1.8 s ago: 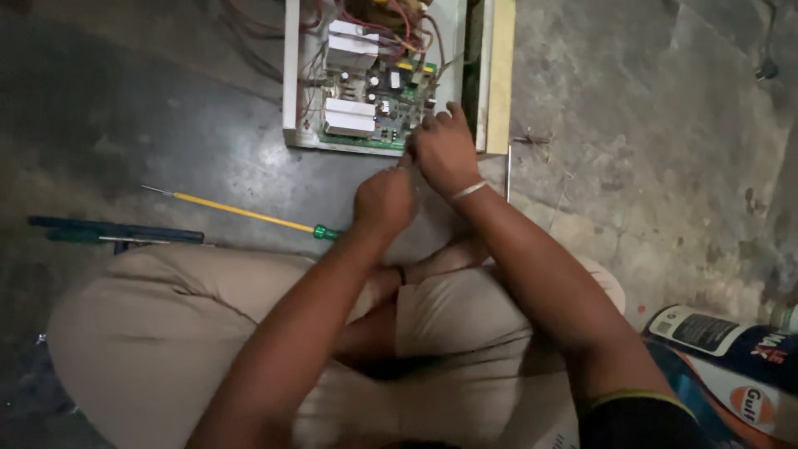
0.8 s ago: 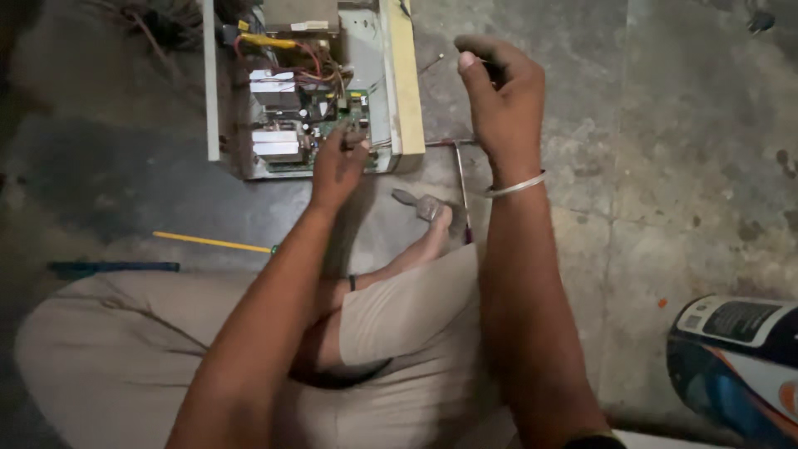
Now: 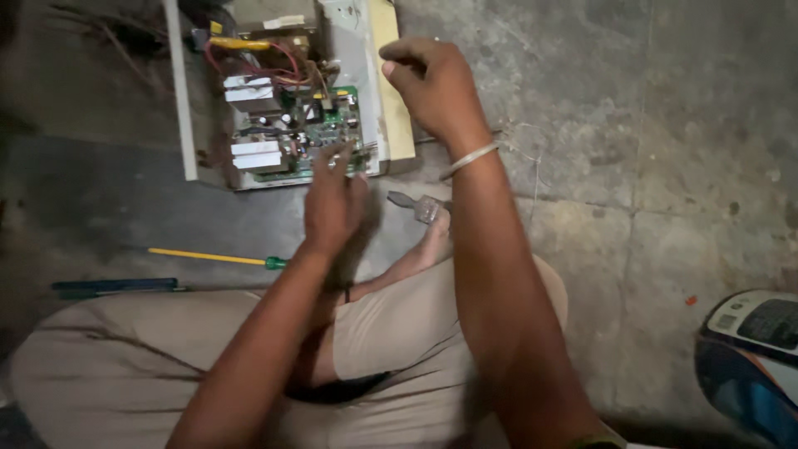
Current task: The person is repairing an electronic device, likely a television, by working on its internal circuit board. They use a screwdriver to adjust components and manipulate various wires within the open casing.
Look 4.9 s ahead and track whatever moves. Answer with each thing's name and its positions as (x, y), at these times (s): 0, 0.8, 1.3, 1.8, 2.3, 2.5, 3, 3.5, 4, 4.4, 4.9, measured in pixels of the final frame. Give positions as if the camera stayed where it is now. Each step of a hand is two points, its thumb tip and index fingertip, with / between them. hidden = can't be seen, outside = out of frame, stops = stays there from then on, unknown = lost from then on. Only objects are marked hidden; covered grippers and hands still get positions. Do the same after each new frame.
thin two-strand wire with white connector: hidden (297, 88) (297, 94) (164, 162) (343, 225) (336, 216) (328, 211) (341, 209) (338, 193) (331, 203) (310, 222)
left hand: (361, 178)/(354, 152) (319, 194)/(318, 190) (294, 82)/(294, 71) (179, 188)/(188, 186) (323, 235)/(325, 233) (315, 228)/(316, 228) (309, 223)/(309, 220) (315, 226)/(312, 209) (302, 172)/(305, 164) (279, 183)/(282, 182) (321, 213)/(322, 188)
right hand: (387, 70)/(387, 54) (352, 93)/(354, 77) (338, 102)/(347, 76) (347, 84)/(350, 69) (363, 181)/(352, 176) (369, 173)/(357, 169) (324, 200)/(327, 195) (374, 221)/(369, 224) (384, 188)/(379, 181) (381, 183)/(376, 175) (366, 186)/(374, 189)

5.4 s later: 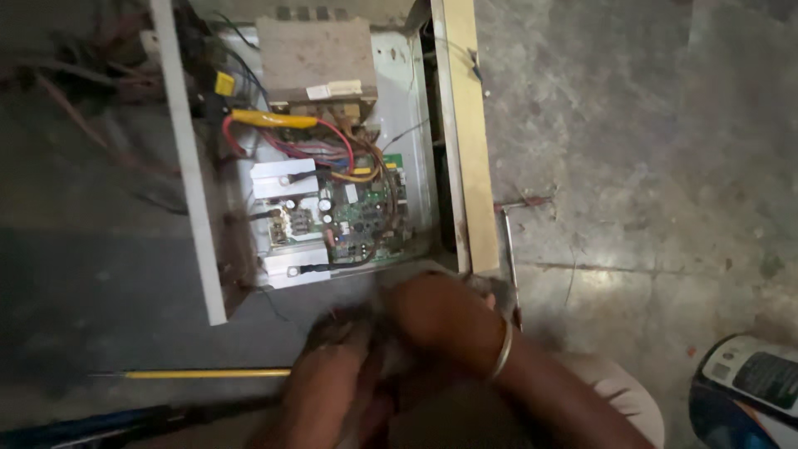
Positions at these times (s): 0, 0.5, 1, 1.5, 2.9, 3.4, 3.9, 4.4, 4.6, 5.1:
open metal inverter casing with circuit board: (330, 140) (330, 140) (330, 140) (330, 126) (328, 140) (339, 138) (352, 153) stops
thin two-strand wire with white connector: (284, 318) (287, 319) (310, 310) (332, 302) (332, 302) (332, 302) (341, 292) (344, 313) (348, 323) (362, 357)
left hand: (371, 358)/(368, 316) (370, 364)/(367, 307) (219, 325)/(210, 311) (238, 227)/(216, 213) (221, 272)/(191, 252) (298, 359)/(265, 340) (407, 355)/(391, 326) (410, 343)/(400, 302) (383, 312)/(357, 267) (293, 294)/(301, 259)
right hand: (394, 330)/(388, 308) (395, 369)/(381, 340) (405, 324)/(405, 318) (391, 298)/(390, 289) (444, 203)/(490, 174) (441, 192)/(485, 176) (490, 234)/(482, 208) (412, 220)/(409, 202) (422, 195)/(418, 172) (421, 191)/(415, 171)

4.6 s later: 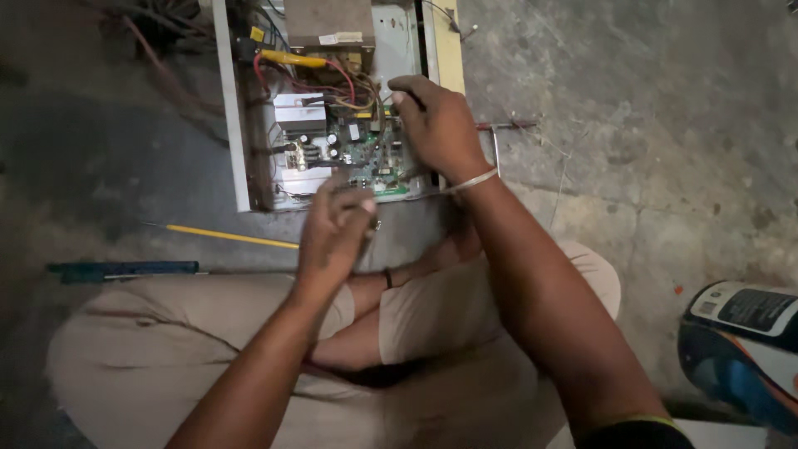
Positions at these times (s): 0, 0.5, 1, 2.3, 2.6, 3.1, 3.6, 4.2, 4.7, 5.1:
left hand: (366, 206)/(347, 174) (290, 172)/(296, 145) (322, 111)/(331, 97) (319, 154)/(332, 147) (315, 159)/(331, 154) (313, 159)/(331, 151) (322, 157)/(322, 161) (327, 164)/(323, 161) (330, 173)/(322, 175) (325, 127)/(326, 133)
right hand: (395, 101)/(392, 85) (394, 99)/(390, 85) (381, 162)/(353, 139) (356, 135)/(359, 127) (353, 136)/(357, 134) (354, 133)/(356, 126) (360, 124)/(360, 114) (355, 108)/(355, 97) (349, 111)/(354, 111) (370, 111)/(371, 102)

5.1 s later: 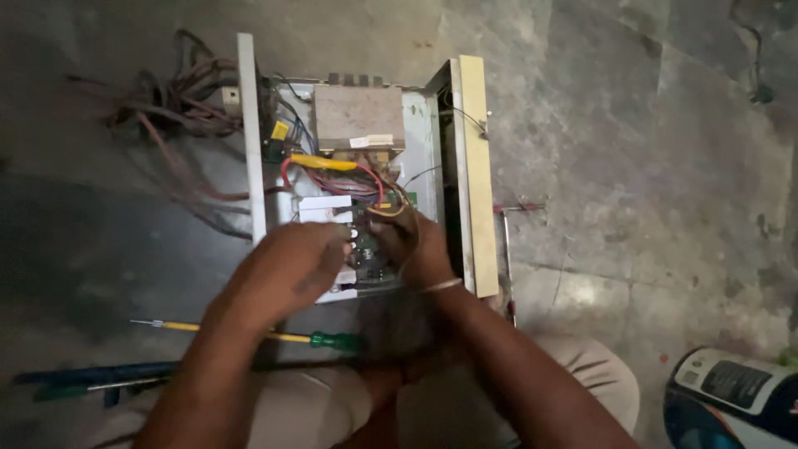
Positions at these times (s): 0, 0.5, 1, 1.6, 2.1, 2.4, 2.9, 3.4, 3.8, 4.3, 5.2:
bundle of coloured wires with yellow sleeve: (349, 177) (349, 177) (353, 195) (353, 209) (356, 210) (356, 213) (360, 210) (357, 210) (356, 210) (357, 205) (366, 207)
left hand: (338, 253)/(337, 254) (328, 232)/(330, 213) (330, 208)/(331, 195) (339, 243)/(337, 222) (328, 236)/(329, 225) (328, 240)/(329, 228) (324, 237)/(325, 226) (319, 234)/(320, 222) (315, 228)/(318, 215) (326, 220)/(328, 207) (306, 213)/(308, 202)
right hand: (379, 224)/(379, 213) (410, 218)/(405, 195) (407, 207)/(397, 184) (391, 207)/(387, 190) (387, 221)/(391, 208) (391, 210)/(392, 207) (384, 213)/(392, 210) (387, 215)/(392, 211) (381, 217)/(384, 209) (376, 223)/(380, 222) (390, 229)/(393, 205)

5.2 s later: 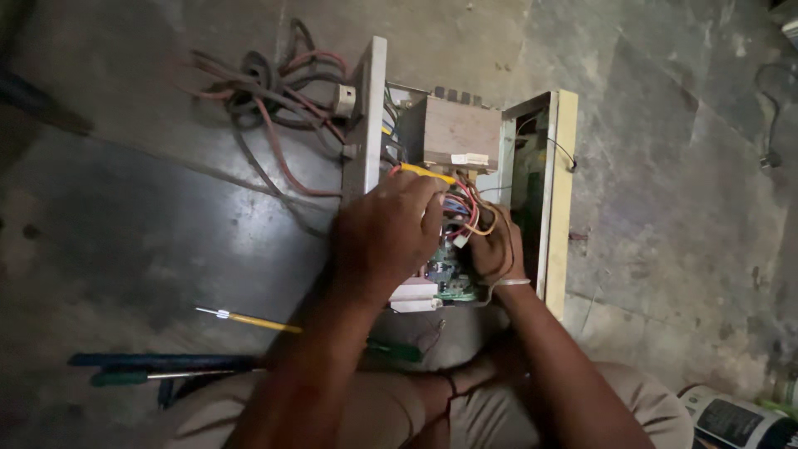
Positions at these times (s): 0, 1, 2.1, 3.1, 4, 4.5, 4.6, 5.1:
left hand: (438, 197)/(435, 187) (440, 192)/(438, 184) (438, 188)/(437, 179) (439, 193)/(439, 177) (447, 203)/(445, 194) (451, 209)/(450, 201) stops

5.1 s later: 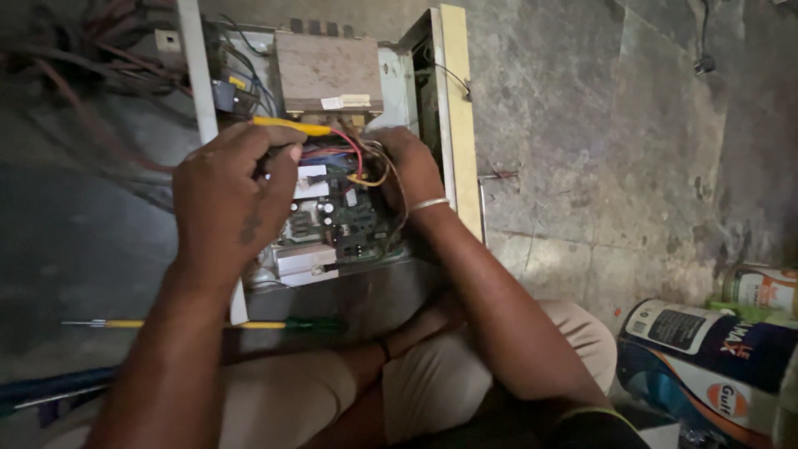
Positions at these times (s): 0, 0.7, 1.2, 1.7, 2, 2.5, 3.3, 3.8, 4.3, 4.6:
left hand: (296, 145)/(297, 134) (293, 154)/(296, 143) (292, 155)/(295, 147) (290, 156)/(293, 149) (285, 155)/(288, 145) (279, 152)/(282, 143) (278, 154)/(279, 142) (275, 146)/(276, 134) (270, 151)/(272, 136) (263, 151)/(267, 137)
right hand: (368, 153)/(367, 144) (367, 145)/(368, 140) (364, 153)/(367, 142) (362, 156)/(371, 147) (361, 157)/(370, 147) (360, 154)/(369, 151) (361, 153)/(373, 149) (361, 148)/(368, 146) (351, 153)/(361, 143) (354, 150)/(367, 146)

